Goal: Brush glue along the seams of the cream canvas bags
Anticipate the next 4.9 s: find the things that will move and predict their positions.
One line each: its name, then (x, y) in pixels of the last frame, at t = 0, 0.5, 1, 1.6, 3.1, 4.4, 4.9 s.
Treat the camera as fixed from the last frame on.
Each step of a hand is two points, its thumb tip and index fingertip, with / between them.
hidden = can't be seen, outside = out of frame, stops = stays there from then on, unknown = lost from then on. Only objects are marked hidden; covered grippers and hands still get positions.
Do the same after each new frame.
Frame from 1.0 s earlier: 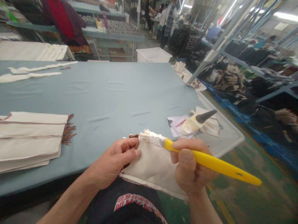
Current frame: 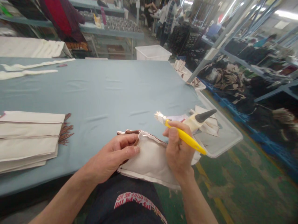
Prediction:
yellow-handled glue brush: (181, 133) (189, 119) (193, 138) (191, 144) (207, 152) (198, 173) (218, 166)
cream canvas bag with brown lining: (151, 159) (158, 146) (139, 154) (141, 142) (161, 156) (152, 156) (139, 144)
left hand: (147, 149)/(148, 150) (143, 158)/(142, 167) (135, 155)/(134, 166) (137, 154)/(142, 166) (152, 150)/(155, 153) (143, 149)/(145, 143) (132, 160)/(137, 176)
right hand: (171, 130)/(166, 125) (183, 112)/(175, 116) (196, 130)/(183, 137) (189, 136)/(177, 148) (198, 148)/(185, 147) (178, 169)/(173, 163) (219, 160)/(199, 163)

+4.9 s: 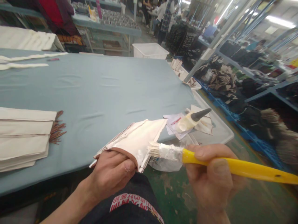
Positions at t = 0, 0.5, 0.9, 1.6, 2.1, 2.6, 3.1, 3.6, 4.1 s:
yellow-handled glue brush: (214, 163) (205, 151) (198, 142) (161, 128) (161, 125) (189, 133) (166, 139) (139, 115) (95, 60)
cream canvas bag with brown lining: (135, 142) (133, 139) (131, 139) (133, 143) (132, 143) (130, 153) (124, 155) (99, 147) (52, 127)
left hand: (127, 158)/(133, 175) (127, 157)/(130, 170) (130, 158)/(131, 171) (135, 165)/(137, 172) (133, 164)/(135, 174) (124, 167)/(126, 187) (115, 168)/(104, 192) (82, 165)/(92, 155) (30, 173)/(19, 189)

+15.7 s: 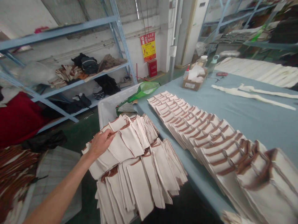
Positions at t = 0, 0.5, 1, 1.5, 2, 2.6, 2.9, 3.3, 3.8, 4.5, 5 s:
cream canvas bag with brown lining: (116, 144) (133, 157) (213, 186) outside hidden hidden hidden hidden hidden hidden hidden
left hand: (114, 135)/(114, 136) (126, 125)/(122, 127) (197, 136)/(185, 130) outside unknown

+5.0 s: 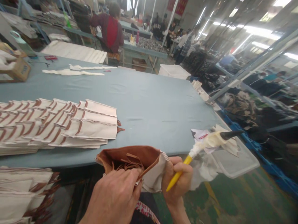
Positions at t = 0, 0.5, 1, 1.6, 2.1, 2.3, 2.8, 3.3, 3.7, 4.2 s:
yellow-handled glue brush: (185, 164) (175, 159) (174, 153) (195, 172) (178, 174) (174, 176) (174, 171) (176, 169) (197, 158) hidden
cream canvas bag with brown lining: (137, 169) (138, 170) (146, 168) (137, 158) (134, 157) (132, 154) (136, 153) (138, 150) (154, 155) (157, 159)
left hand: (137, 179)/(141, 179) (139, 179)/(142, 180) (146, 167)/(144, 175) (127, 174)/(130, 186) (127, 169)/(132, 181) (127, 167)/(131, 178) (130, 164)/(136, 173) (132, 163)/(135, 176) (144, 153)/(148, 153) (149, 155)/(152, 153)
right hand: (169, 162)/(172, 172) (161, 158)/(164, 166) (158, 157)/(161, 161) (206, 164)/(175, 169) (180, 161)/(165, 178) (176, 163)/(164, 179) (177, 163)/(165, 178) (179, 156)/(168, 172) (206, 146)/(188, 163) unknown

